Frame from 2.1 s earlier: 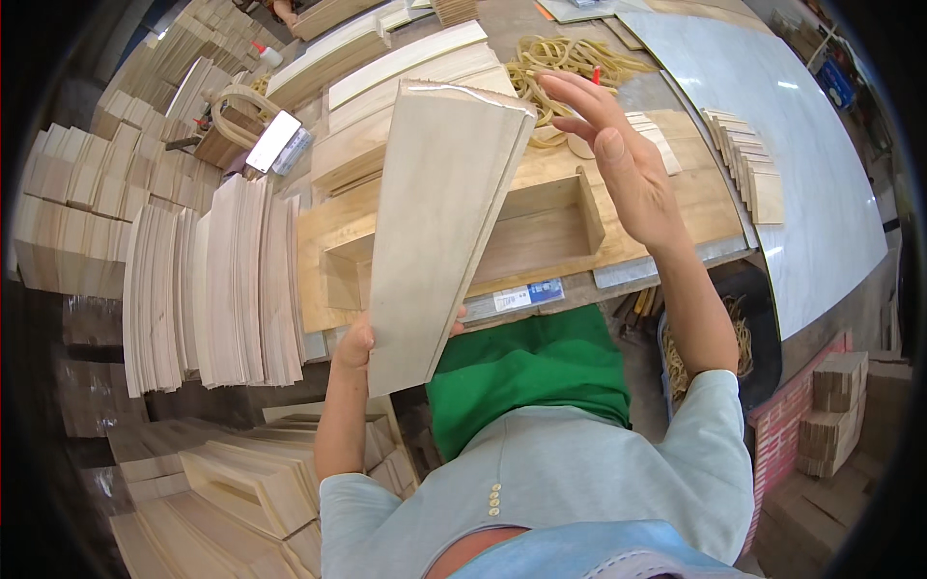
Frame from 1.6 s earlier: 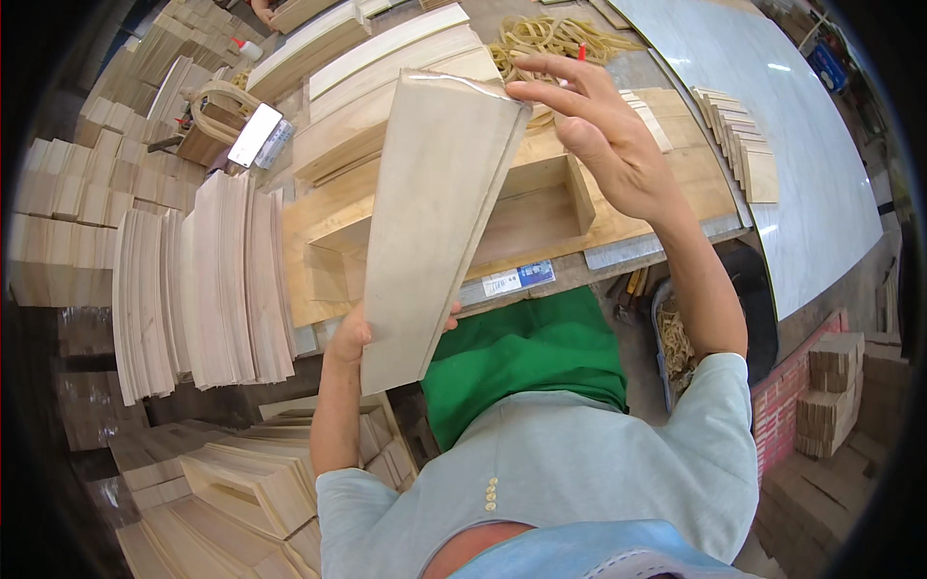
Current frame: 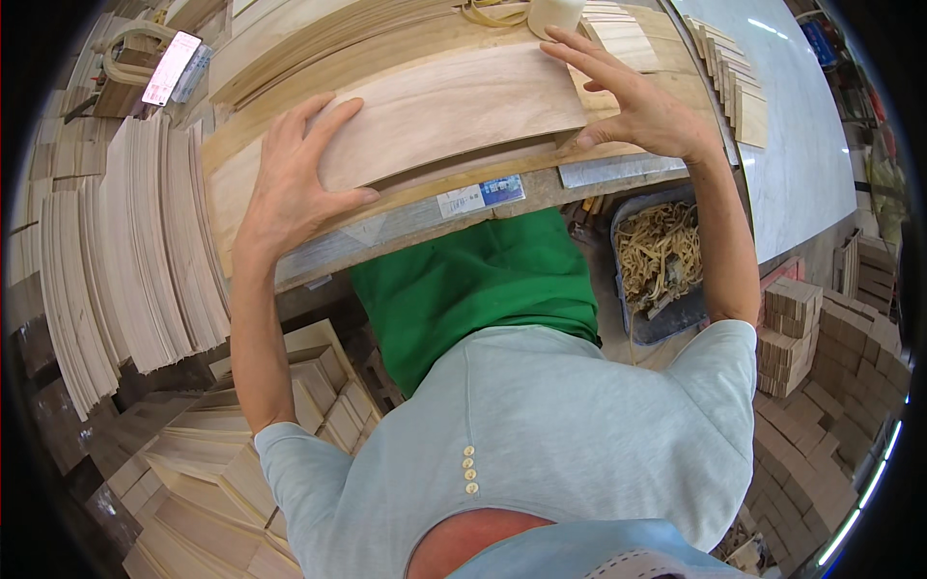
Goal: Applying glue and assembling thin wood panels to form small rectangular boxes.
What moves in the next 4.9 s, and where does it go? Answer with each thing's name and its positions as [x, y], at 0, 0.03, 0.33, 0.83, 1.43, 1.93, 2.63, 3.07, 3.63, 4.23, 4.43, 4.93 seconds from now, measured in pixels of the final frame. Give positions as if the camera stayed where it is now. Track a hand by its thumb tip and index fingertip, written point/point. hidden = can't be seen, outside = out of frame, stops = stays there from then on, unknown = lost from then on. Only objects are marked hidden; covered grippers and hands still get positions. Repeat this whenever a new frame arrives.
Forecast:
long wooden side panel with glued ends: [427, 113] [427, 113] [398, 123] [375, 129] [380, 126] [394, 131] [419, 167] [402, 140] [422, 172] hidden hidden hidden
long rectangular wooden box: [435, 152] [435, 152] [435, 152] [435, 152] [435, 152] [394, 174] [416, 181] [399, 144] [407, 123] stops
white glue bottle with red nozzle: [555, 14] [555, 14] [555, 14] [555, 14] [555, 14] [555, 14] [555, 14] [555, 14] [555, 14] [559, 8] [568, 2] outside
left hand: [361, 191]/[356, 105] [361, 191]/[357, 105] [369, 194]/[357, 102] [251, 263]/[206, 176] [256, 249]/[236, 161] [215, 214]/[232, 192] [240, 237]/[254, 221] [222, 225]/[217, 186] [282, 238]/[229, 168] [277, 244]/[218, 181] [274, 246]/[218, 183] [255, 262]/[197, 212]
right hand: [580, 150]/[547, 46] [579, 148]/[547, 46] [581, 138]/[545, 48] [586, 152]/[555, 46] [590, 147]/[563, 47] [589, 67]/[579, 64] [598, 103]/[578, 106] [604, 84]/[581, 40] [582, 145]/[563, 47] [552, 13]/outside [564, 5]/outside [504, 20]/[507, 22]

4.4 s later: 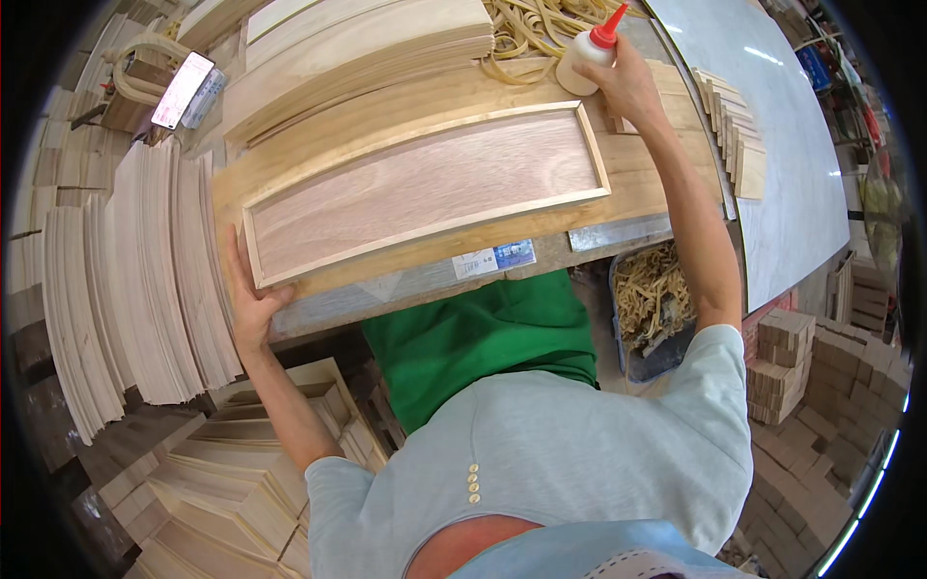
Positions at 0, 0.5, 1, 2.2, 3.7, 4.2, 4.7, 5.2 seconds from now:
long wooden side panel with glued ends: hidden hidden [429, 221] [429, 221] hidden [433, 224] [424, 182] [413, 124]
long rectangular wooden box: [423, 184] [423, 184] [423, 184] [423, 184] [413, 175] [422, 183] [437, 229] [425, 172]
tan rubber band: hidden [503, 70] [537, 20] [391, 171] [406, 224] [431, 229] [433, 217] [440, 241]
left hand: [289, 294]/[232, 223] [272, 310]/[210, 252] [271, 281]/[226, 230] [245, 253]/[234, 216] [265, 257]/[257, 217] [246, 252]/[257, 223] [217, 306]/[234, 262] [256, 280]/[218, 187]
right hand: [583, 63]/[601, 41] [522, 75]/[524, 76] [538, 4]/outside [607, 122]/[601, 90] [604, 100]/[584, 94] [603, 121]/[588, 132] [629, 159]/[590, 161] [615, 183]/[599, 69]

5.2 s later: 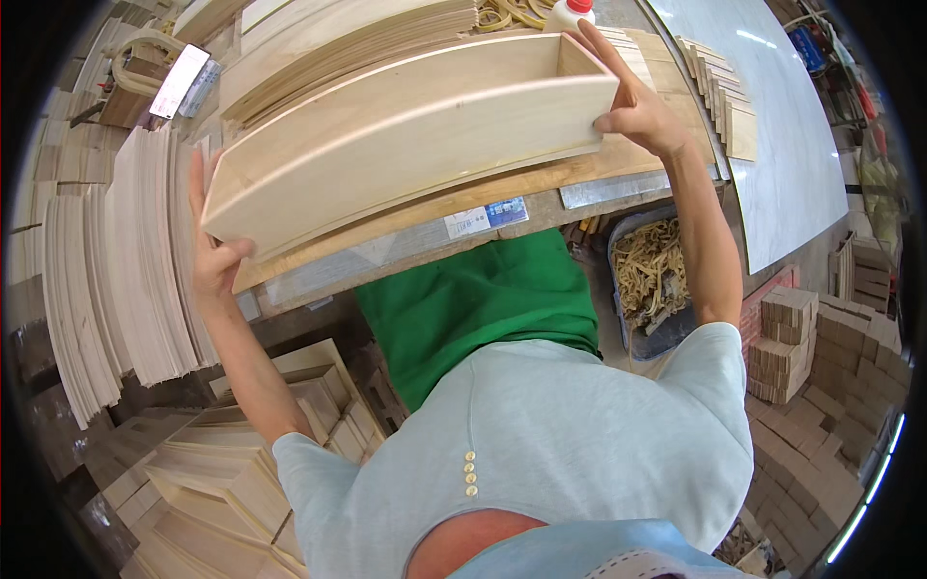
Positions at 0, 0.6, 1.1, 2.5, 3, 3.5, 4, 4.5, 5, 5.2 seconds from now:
long wooden side panel with glued ends: [398, 84] [406, 106] [397, 112] [397, 112] [397, 112] [397, 112] [396, 110] [399, 109] [388, 113] [389, 111]
long rectangular wooden box: [413, 130] [422, 143] [411, 146] [411, 146] [411, 146] [411, 146] [405, 146] [412, 146] [404, 151] [399, 150]
tan rubber band: hidden hidden outside outside [437, 102] [393, 137] [412, 180] [422, 187] [415, 193] [410, 188]
left hand: [248, 242]/[213, 158] [286, 245]/[243, 168] [234, 232]/[217, 203] [229, 274]/[212, 249] [365, 179]/[369, 120] [243, 219]/[232, 188] [251, 185]/[259, 160] [234, 171]/[248, 166] [298, 231]/[258, 152] [310, 238]/[275, 146]
right hand: [599, 129]/[577, 28] [583, 155]/[575, 52] [575, 2]/outside outside [500, 106]/[469, 80] [599, 82]/[588, 50] [586, 65]/[567, 55] [576, 58]/[559, 61] [571, 142]/[548, 46] [569, 157]/[521, 61]

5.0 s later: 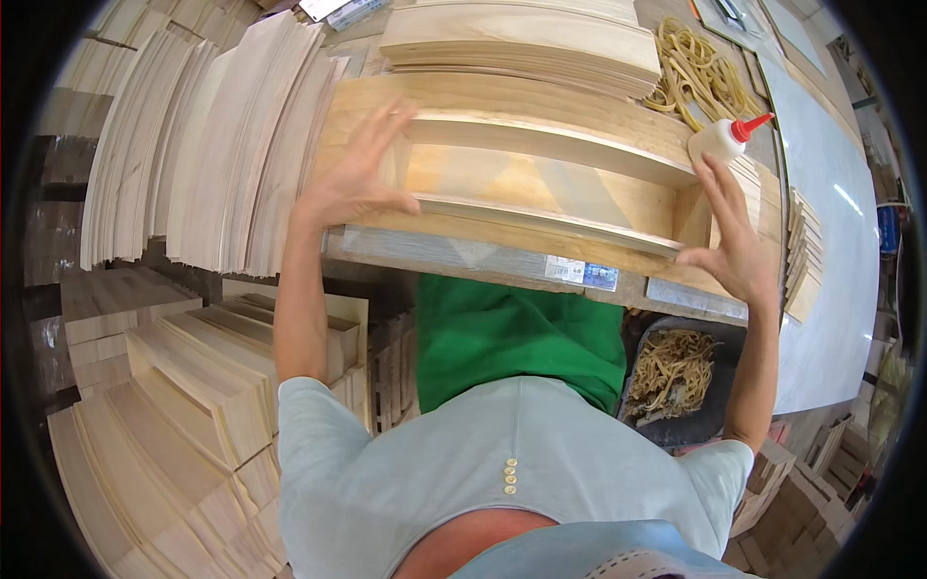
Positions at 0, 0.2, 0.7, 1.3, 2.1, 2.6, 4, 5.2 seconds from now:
long wooden side panel with glued ends: [550, 140] [550, 138] [558, 138] [566, 152] [569, 153] [564, 147] [535, 142] [555, 148]
long rectangular wooden box: [547, 181] [544, 178] [551, 181] [555, 189] [561, 201] [554, 200] [536, 182] [557, 191]
tan rubber band: [539, 223] [537, 216] [544, 224] [552, 234] hidden hidden [520, 220] hidden
left hand: [414, 198]/[414, 106] [422, 210]/[433, 110] [427, 218]/[438, 117] [422, 214]/[451, 118] [388, 184]/[373, 145] [397, 219]/[351, 147] [387, 157]/[388, 120] [534, 150]/[544, 107]
right hand: [682, 248]/[705, 161] [672, 257]/[678, 161] [685, 257]/[691, 164] [672, 256]/[684, 162] [710, 212]/[708, 182] [707, 230]/[718, 176] [687, 253]/[684, 163] [701, 192]/[697, 192]

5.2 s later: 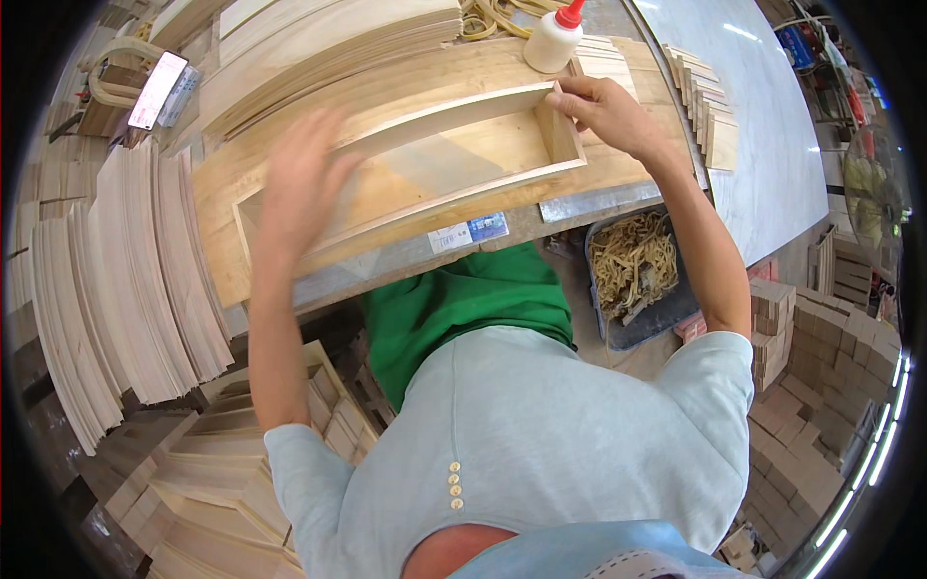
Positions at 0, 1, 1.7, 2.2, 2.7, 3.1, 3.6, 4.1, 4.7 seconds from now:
long wooden side panel with glued ends: [413, 124] [413, 124] [413, 124] [373, 140] [368, 142] [372, 141] [371, 138] [372, 138] [362, 139]
long rectangular wooden box: [413, 166] [413, 166] [413, 166] [393, 170] [393, 173] [395, 173] [395, 167] stops
left hand: [352, 156]/[341, 111] [527, 102]/[521, 83] [509, 205]/[501, 131] [286, 269]/[251, 179] [290, 271]/[252, 181] [295, 259]/[269, 170] [293, 254]/[262, 166] [306, 253]/[269, 166] [300, 244]/[245, 177]
right hand: [547, 96]/[548, 97] [543, 90]/[541, 88] [556, 102]/[545, 66] [558, 170]/[506, 76] [555, 171]/[502, 78] [538, 167]/[485, 81] [538, 166]/[490, 78] [540, 173]/[489, 83] [524, 154]/[497, 67]

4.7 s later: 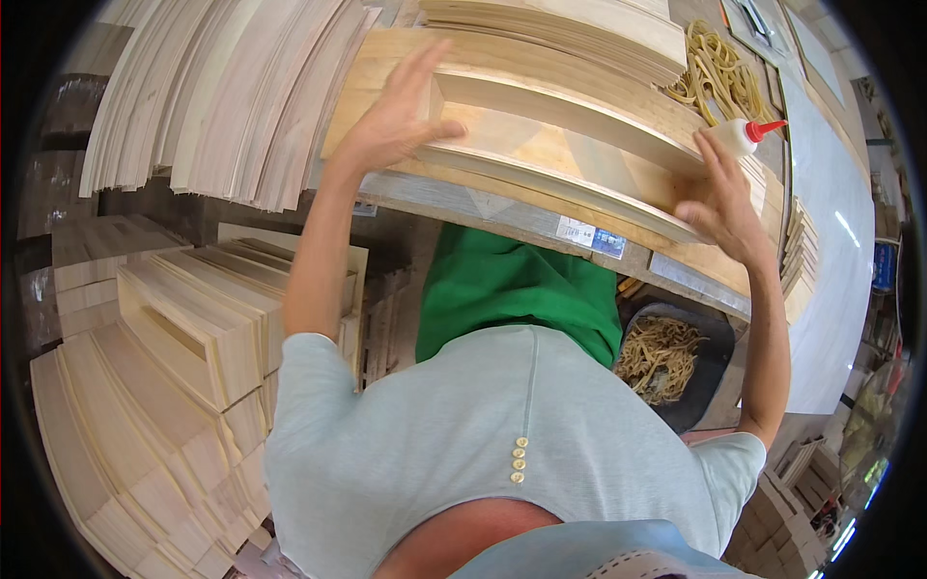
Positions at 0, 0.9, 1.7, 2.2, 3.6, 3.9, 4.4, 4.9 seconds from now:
long wooden side panel with glued ends: [572, 110] [555, 68] hidden hidden hidden hidden hidden hidden
long rectangular wooden box: [565, 148] [541, 118] [191, 251] [133, 313] hidden hidden hidden hidden
tan rubber band: [558, 185] [518, 143] [183, 296] hidden hidden hidden hidden hidden
small bunch of thin wood panels: hidden hidden hidden hidden [559, 86] [550, 128] [548, 137] [547, 151]
left hand: [464, 148]/[457, 61] [462, 191]/[488, 148] [370, 254]/[403, 224] [427, 268]/[439, 247] [437, 68]/[411, 53] [430, 129]/[408, 107] [432, 165]/[415, 118] outside
right hand: [676, 210]/[696, 136] [670, 160]/[665, 143] [139, 243]/[151, 213] [143, 338]/[143, 318] [676, 139]/[686, 129] [657, 207]/[675, 185] [652, 231]/[669, 204] outside

